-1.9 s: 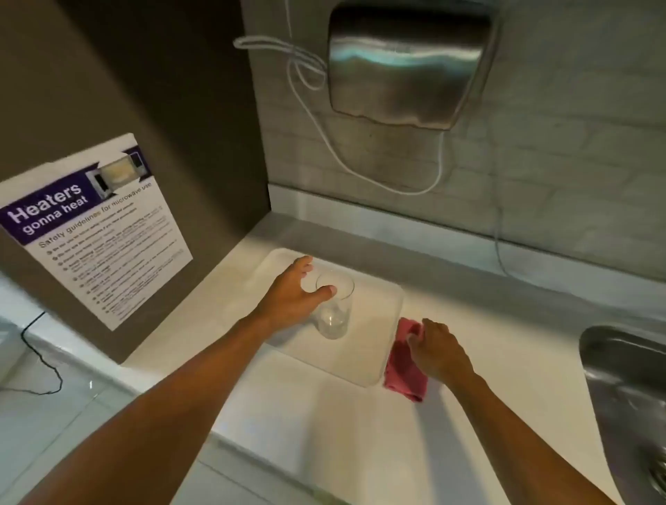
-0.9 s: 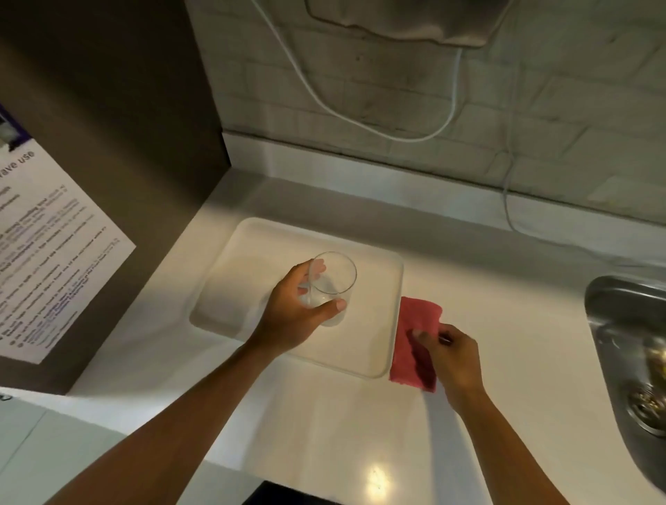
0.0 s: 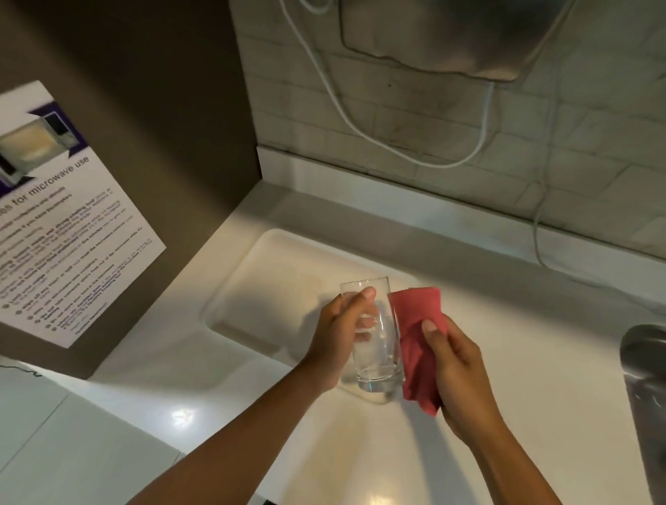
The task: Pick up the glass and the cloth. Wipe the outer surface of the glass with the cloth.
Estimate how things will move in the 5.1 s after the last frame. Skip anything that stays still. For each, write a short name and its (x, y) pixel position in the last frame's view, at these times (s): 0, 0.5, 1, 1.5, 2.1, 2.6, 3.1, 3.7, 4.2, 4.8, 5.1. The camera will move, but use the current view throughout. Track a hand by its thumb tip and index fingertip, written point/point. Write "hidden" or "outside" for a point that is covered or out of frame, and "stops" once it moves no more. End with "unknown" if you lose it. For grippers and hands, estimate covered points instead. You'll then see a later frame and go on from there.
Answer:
clear drinking glass: (373, 334) (371, 347) (361, 330) (370, 341) (366, 334) (359, 320) (360, 317) (349, 309) (351, 326) (362, 335) (351, 324)
pink-red cloth: (418, 347) (380, 299) (376, 306) (383, 313) (389, 318) (375, 305) (379, 335) (366, 345) (370, 336) (385, 326) (367, 311)
left hand: (372, 292)/(377, 304) (364, 292)/(392, 300) (353, 279)/(384, 293) (364, 287)/(395, 308) (365, 281)/(395, 303) (350, 267)/(385, 291) (348, 267)/(383, 297) (334, 260)/(372, 292) (342, 275)/(381, 298) (358, 277)/(383, 307) (339, 270)/(375, 290)
right hand: (429, 321)/(413, 315) (396, 309)/(384, 286) (380, 322)/(387, 275) (386, 293)/(378, 258) (389, 292)/(385, 254) (376, 303)/(372, 263) (376, 316)/(381, 273) (363, 333)/(367, 287) (372, 311)/(372, 270) (384, 300)/(386, 258) (365, 308)/(378, 261)

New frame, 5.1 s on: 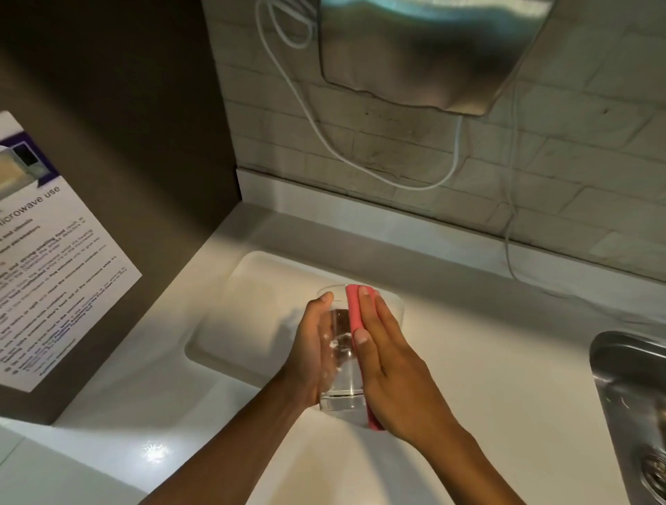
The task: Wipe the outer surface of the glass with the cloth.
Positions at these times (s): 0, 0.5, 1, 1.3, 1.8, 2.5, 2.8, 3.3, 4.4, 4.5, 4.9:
clear drinking glass: (339, 349) (329, 338) (330, 339) (342, 348) (339, 347) (341, 353) (341, 345) (329, 345) (327, 351) stops
pink-red cloth: (357, 338) (349, 375) (349, 366) (367, 351) (361, 335) (366, 352) (365, 343) (348, 354) (353, 396) (351, 376) (345, 359)
left hand: (325, 294)/(361, 313) (308, 285)/(348, 312) (313, 288)/(345, 308) (329, 293)/(364, 310) (321, 293)/(369, 310) (322, 301)/(367, 315) (318, 296)/(363, 311) (308, 296)/(354, 306) (305, 308)/(349, 333) (303, 311)/(349, 328) (301, 309)/(348, 325)
right hand: (354, 335)/(365, 287) (349, 378)/(346, 320) (350, 369)/(359, 312) (367, 320)/(377, 280) (364, 326)/(360, 281) (368, 317)/(367, 280) (366, 306)/(364, 269) (347, 339)/(344, 297) (354, 365)/(350, 325) (356, 352)/(347, 315) (346, 364)/(335, 325)

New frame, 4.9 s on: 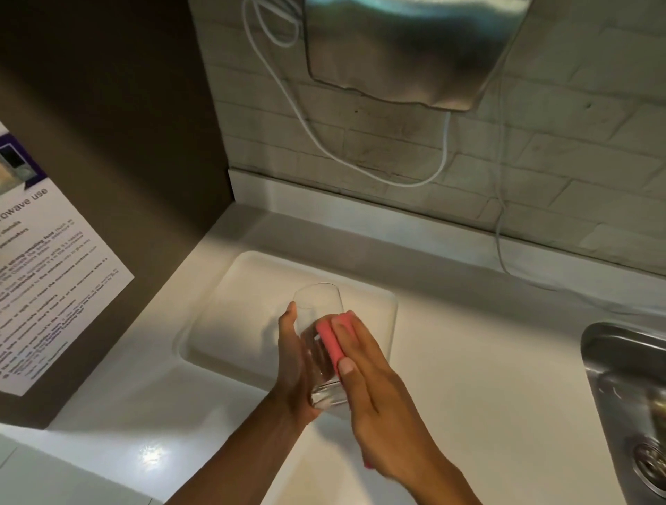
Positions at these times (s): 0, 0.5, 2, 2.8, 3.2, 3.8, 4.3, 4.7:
clear drinking glass: (319, 347) (311, 346) (315, 333) (341, 367) (346, 361) (337, 353) (346, 357) (332, 346)
pink-red cloth: (336, 354) (330, 382) (322, 368) (367, 365) (368, 354) (354, 360) (371, 347) (355, 359)
left hand: (293, 307)/(340, 322) (288, 306)/(332, 331) (311, 294)/(319, 314) (324, 313)/(369, 331) (330, 310)/(374, 326) (321, 305)/(366, 317) (324, 306)/(368, 328) (308, 301)/(355, 320)
right hand: (337, 359)/(326, 320) (332, 363)/(325, 324) (318, 389)/(341, 327) (371, 328)/(368, 293) (370, 314)/(369, 279) (356, 335)/(353, 295) (373, 311)/(366, 279) (354, 326)/(350, 291)

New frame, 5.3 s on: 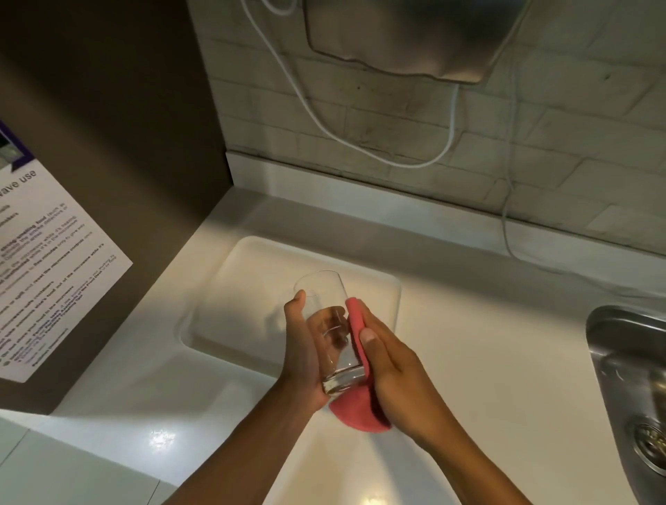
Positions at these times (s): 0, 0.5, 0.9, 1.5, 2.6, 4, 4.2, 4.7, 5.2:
pink-red cloth: (363, 367) (357, 370) (360, 367) (347, 370) (352, 351) (352, 354) (346, 364) (356, 371) (329, 355)
left hand: (301, 291)/(354, 312) (297, 287)/(352, 309) (296, 286)/(347, 301) (318, 279)/(343, 311) (311, 284)/(357, 299) (312, 286)/(350, 312) (304, 281)/(340, 310) (299, 287)/(337, 311) (304, 288)/(350, 314)
right hand: (364, 329)/(354, 297) (349, 344)/(338, 308) (356, 335)/(347, 296) (349, 351)/(347, 304) (357, 312)/(364, 274) (357, 313)/(357, 283) (349, 325)/(337, 301) (361, 316)/(342, 307) (332, 352)/(340, 303)

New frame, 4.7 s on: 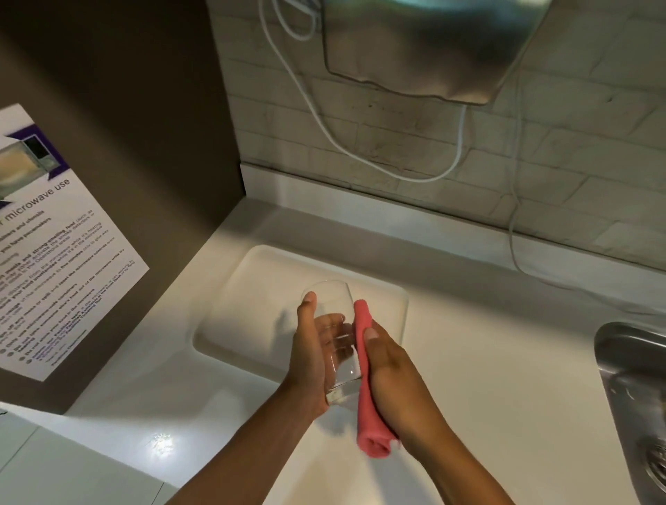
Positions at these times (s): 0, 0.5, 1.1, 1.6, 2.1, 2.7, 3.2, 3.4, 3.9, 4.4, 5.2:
clear drinking glass: (337, 342) (334, 333) (354, 344) (357, 365) (343, 337) (357, 350) (352, 336) (354, 331) (354, 354) (341, 331) (340, 338)
pink-red cloth: (365, 379) (339, 361) (365, 385) (372, 363) (355, 370) (377, 348) (373, 347) (368, 338) (375, 356) (363, 359) (357, 350)
left hand: (310, 295)/(346, 320) (315, 296)/(358, 323) (326, 302)/(345, 315) (346, 305)/(378, 335) (328, 283)/(358, 313) (338, 289)/(363, 324) (346, 279)/(363, 313) (353, 283)/(372, 302) (344, 292)/(383, 331) (318, 285)/(341, 301) (324, 286)/(362, 307)
right hand: (371, 324)/(352, 316) (343, 359)/(351, 312) (372, 357)/(374, 327) (387, 307)/(378, 282) (366, 329)/(366, 294) (389, 290)/(355, 293) (388, 296)/(365, 286) (383, 293)/(383, 264) (377, 304)/(353, 296) (375, 326)/(375, 304) (353, 336)/(343, 290)

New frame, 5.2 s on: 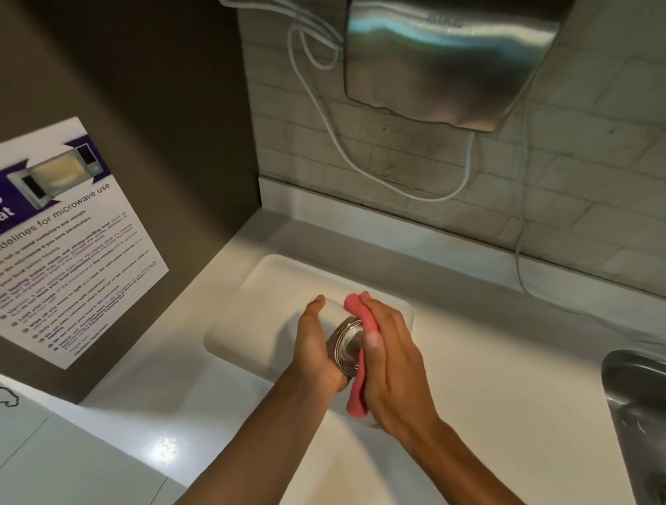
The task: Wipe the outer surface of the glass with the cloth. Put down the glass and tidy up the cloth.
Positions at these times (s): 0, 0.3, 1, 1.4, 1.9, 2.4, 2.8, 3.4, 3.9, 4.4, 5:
clear drinking glass: (347, 342) (345, 344) (342, 348) (340, 350) (356, 355) (337, 313) (341, 322) (348, 332) stops
pink-red cloth: (362, 354) (353, 314) (365, 315) (367, 350) (399, 371) (413, 352) (422, 361) (423, 377) (445, 406) (443, 388) (429, 476)
left hand: (333, 294)/(369, 316) (324, 318)/(352, 317) unknown
right hand: (359, 339)/(352, 297) (331, 353)/(319, 324) (341, 351)/(324, 328) (385, 308)/(353, 319) (415, 311)/(375, 326) (411, 330)/(381, 316) (426, 334)/(385, 316) (427, 340)/(394, 337) (451, 377)/(395, 351) (465, 386)/(432, 366) (450, 442)/(446, 437)

